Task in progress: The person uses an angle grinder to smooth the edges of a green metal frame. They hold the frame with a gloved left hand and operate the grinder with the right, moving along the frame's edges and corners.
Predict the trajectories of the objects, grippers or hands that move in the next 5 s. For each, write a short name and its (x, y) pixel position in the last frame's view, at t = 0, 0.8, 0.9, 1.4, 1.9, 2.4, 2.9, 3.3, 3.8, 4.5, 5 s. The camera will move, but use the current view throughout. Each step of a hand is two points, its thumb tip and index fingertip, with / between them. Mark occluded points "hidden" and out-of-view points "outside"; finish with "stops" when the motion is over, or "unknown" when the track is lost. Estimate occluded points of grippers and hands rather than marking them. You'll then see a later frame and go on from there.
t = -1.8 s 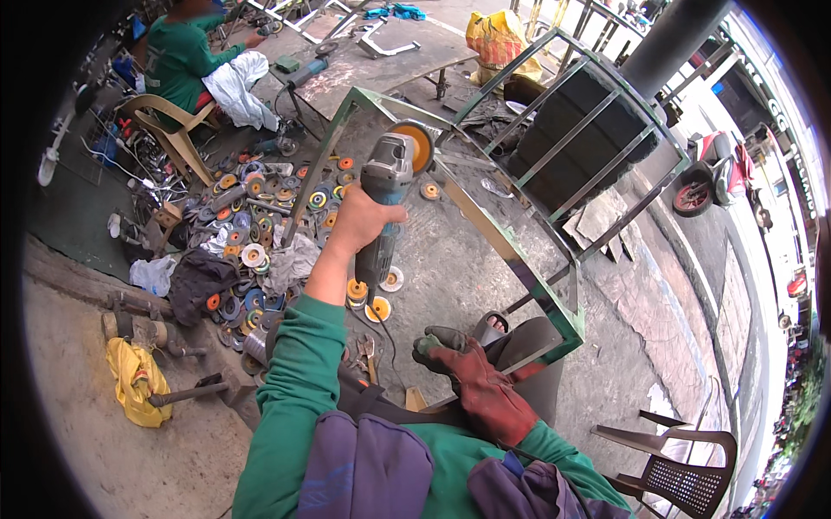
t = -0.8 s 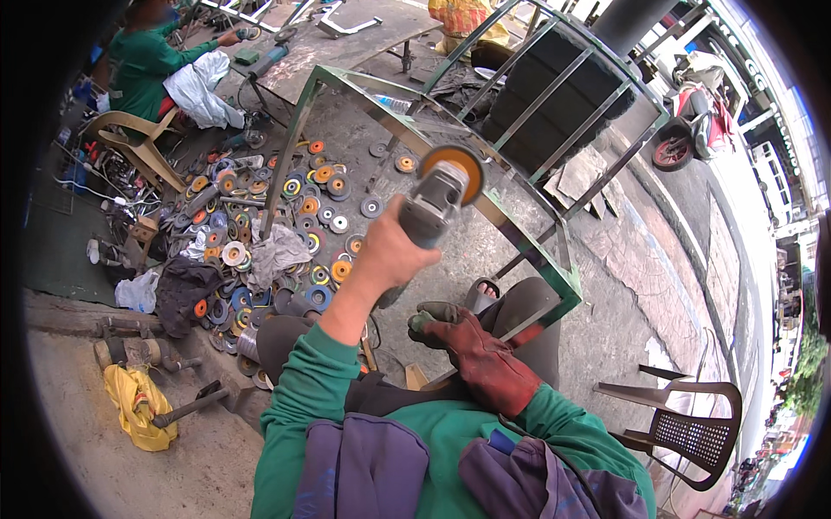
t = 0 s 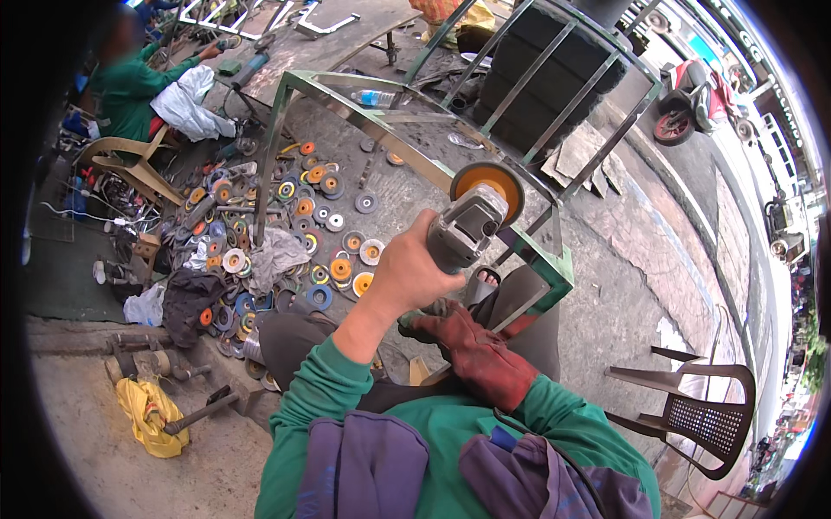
angle grinder with orange disc: (461, 234) (389, 182) (376, 172) (336, 137) (312, 129) (317, 126) (324, 139) (321, 139) (324, 143) (323, 152) (315, 151)
left hand: (457, 266)/(438, 222) (410, 226)/(391, 185) (384, 200)/(363, 163) (352, 162)/(331, 140) (336, 143)/(316, 124) (337, 149)/(318, 129) (336, 164)/(317, 141) (337, 164)/(317, 143) (345, 165)/(323, 141) (346, 175)/(330, 152) (337, 174)/(320, 155)
right hand: (414, 324)/(409, 308) (421, 323)/(421, 310) (419, 325)/(420, 311) (424, 330)/(421, 329) (417, 323)/(413, 319) (379, 207)/(364, 173) (360, 261)/(345, 260) (373, 254)/(357, 254) (362, 247)/(339, 248) (362, 251)/(356, 249) (364, 260)/(365, 257)

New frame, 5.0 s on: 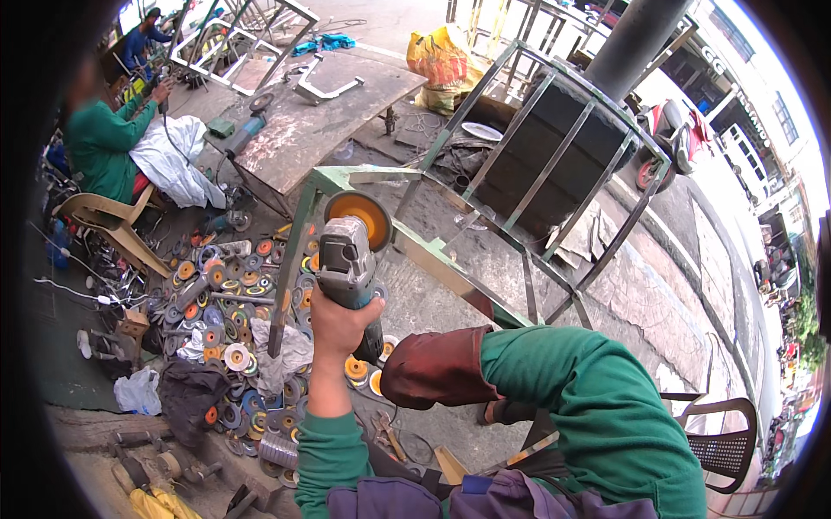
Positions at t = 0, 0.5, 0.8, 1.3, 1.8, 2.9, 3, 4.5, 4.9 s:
angle grinder with orange disc: (348, 270) (346, 269) (347, 263) (361, 259) (368, 255) (359, 265) (357, 264) (360, 265) (353, 253)
left hand: (378, 300)/(354, 273) (379, 297)/(357, 271) (378, 291)/(357, 265) (386, 286)/(357, 256) (394, 285)/(360, 250) (389, 296)/(359, 262) (389, 295)/(358, 261) (388, 295)/(358, 260) (374, 286)/(345, 253)
right hand: (418, 392)/(417, 388) (423, 388)/(412, 387) (404, 373)/(356, 338) (434, 53)/(407, 24) (445, 443)/(407, 426) (463, 418)/(443, 423) (463, 418)/(441, 423) (466, 414)/(441, 417) (440, 431)/(419, 416)

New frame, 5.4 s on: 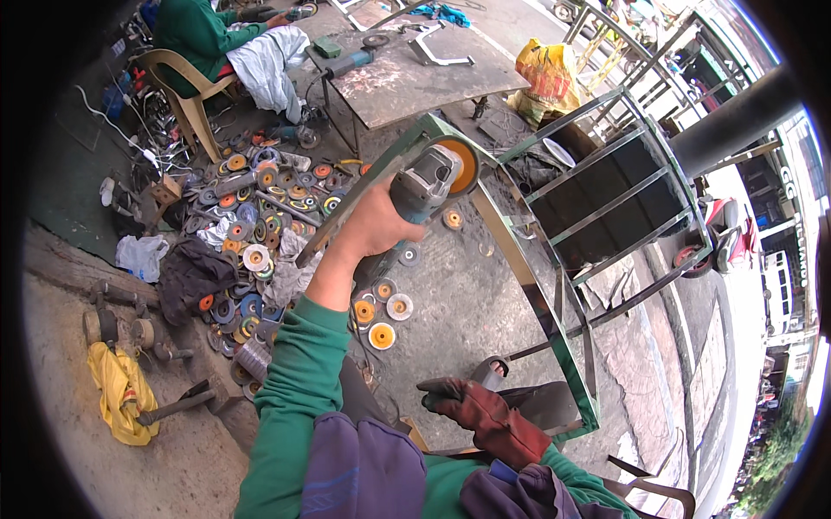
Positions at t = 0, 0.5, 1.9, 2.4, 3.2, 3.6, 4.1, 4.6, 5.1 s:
angle grinder with orange disc: (418, 195) (414, 189) (391, 152) (415, 164) (404, 165) (401, 167) (411, 160) (408, 152) (425, 179)
left hand: (420, 221)/(413, 175) (417, 228)/(408, 188) (406, 193)/(394, 165) (429, 198)/(417, 171) (416, 198)/(401, 168) (414, 197)/(398, 165) (416, 196)/(404, 161) (419, 192)/(401, 155) (424, 207)/(414, 167)
right hand: (433, 407)/(424, 389) (430, 409)/(418, 391) (422, 408)/(413, 392) (425, 404)/(416, 388) (441, 399)/(411, 383) (452, 384)/(423, 372) (443, 382)/(423, 371) (440, 385)/(416, 372) (438, 387)/(416, 375)

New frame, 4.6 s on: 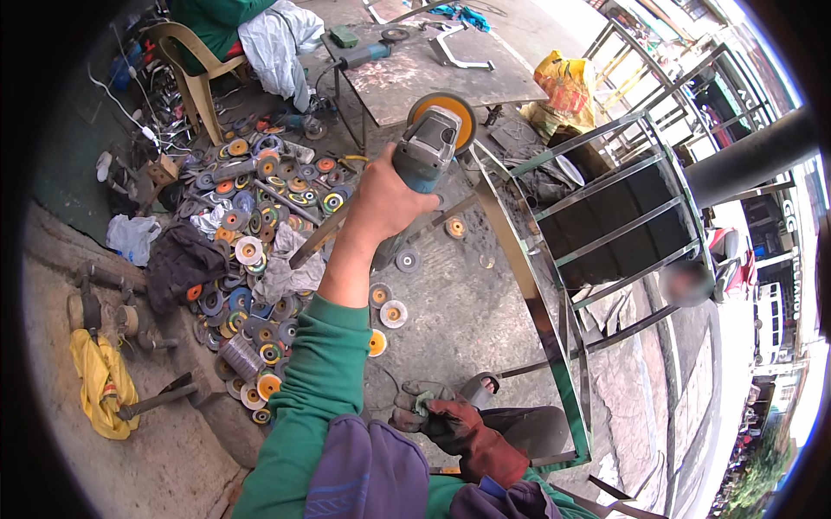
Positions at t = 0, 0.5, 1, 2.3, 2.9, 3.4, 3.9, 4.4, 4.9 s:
angle grinder with orange disc: (422, 157) (438, 189) (418, 169) (456, 198) (427, 144) (464, 150) (416, 137) (416, 132) (423, 128)
left hand: (431, 202)/(414, 160) (434, 219)/(427, 175) (429, 211)/(417, 169) (449, 232)/(444, 186) (437, 178)/(419, 143) (459, 187)/(445, 151) (431, 175)/(417, 149) (434, 170)/(416, 144) (437, 167)/(415, 139)
right hand: (433, 405)/(408, 389) (430, 406)/(407, 391) (429, 406)/(406, 390) (424, 407)/(403, 393) (422, 414)/(406, 397) (421, 411)/(404, 397) (416, 413)/(399, 399) (419, 414)/(405, 404) (420, 414)/(410, 407)

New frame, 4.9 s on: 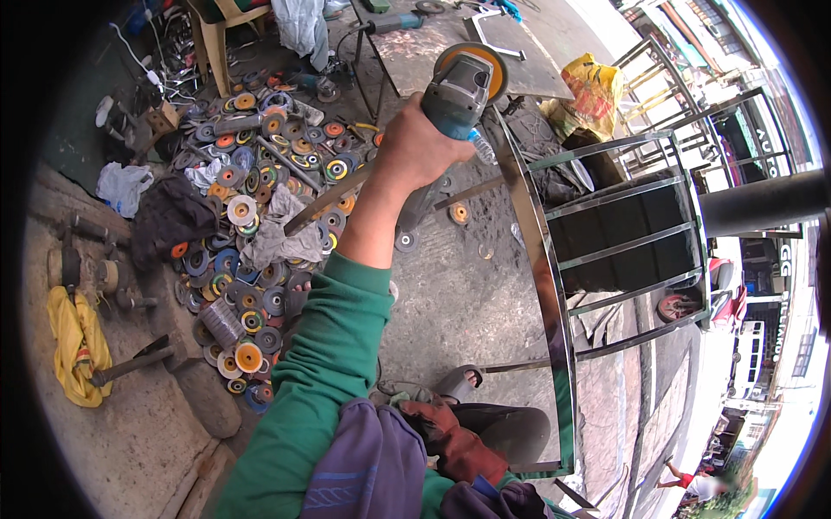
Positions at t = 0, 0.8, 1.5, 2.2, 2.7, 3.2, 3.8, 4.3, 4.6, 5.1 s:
angle grinder with orange disc: (454, 104) (445, 109) (470, 110) (454, 102) (447, 107) (450, 116) (451, 120) (437, 112) (448, 128) (443, 123)
left hand: (464, 148)/(443, 115) (452, 153)/(436, 118) (478, 157)/(457, 114) (468, 146)/(444, 114) (460, 154)/(436, 119) (460, 166)/(438, 125) (458, 174)/(441, 130) (447, 157)/(423, 122) (453, 177)/(439, 137) (451, 177)/(433, 135)
right hand: (405, 404)/(394, 396) (307, 263)/(306, 215) (317, 211)/(336, 188) (306, 221)/(309, 196) (317, 214)/(335, 190) (321, 218)/(366, 190) (358, 232)/(336, 197) (363, 231)/(335, 200) (363, 235)/(336, 206) (369, 236)/(336, 198)

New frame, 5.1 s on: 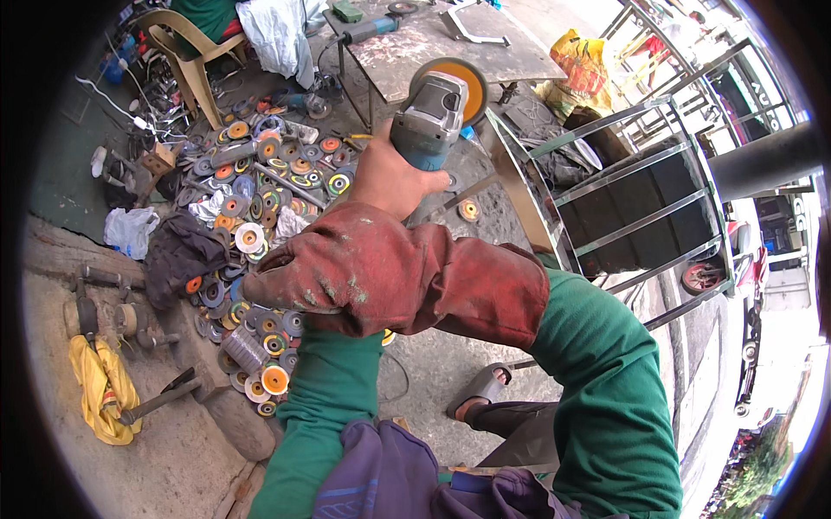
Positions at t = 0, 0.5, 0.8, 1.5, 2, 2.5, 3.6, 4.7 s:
angle grinder with orange disc: (428, 125) (475, 174) (493, 207) (418, 111) (406, 122) (399, 127) (404, 119) (420, 133)
left hand: (446, 179)/(421, 138) (456, 218)/(452, 163) (461, 247)/(465, 177) (439, 158)/(409, 126) (432, 169)/(406, 142) (425, 171)/(401, 144) (434, 165)/(405, 142) (444, 187)/(419, 160)
right hand: (373, 250)/(334, 217) (372, 272)/(335, 249) (374, 273)/(338, 248) (378, 253)/(344, 229) (367, 245)/(329, 236) (374, 250)/(339, 237) (370, 253)/(317, 232) (356, 266)/(317, 245)

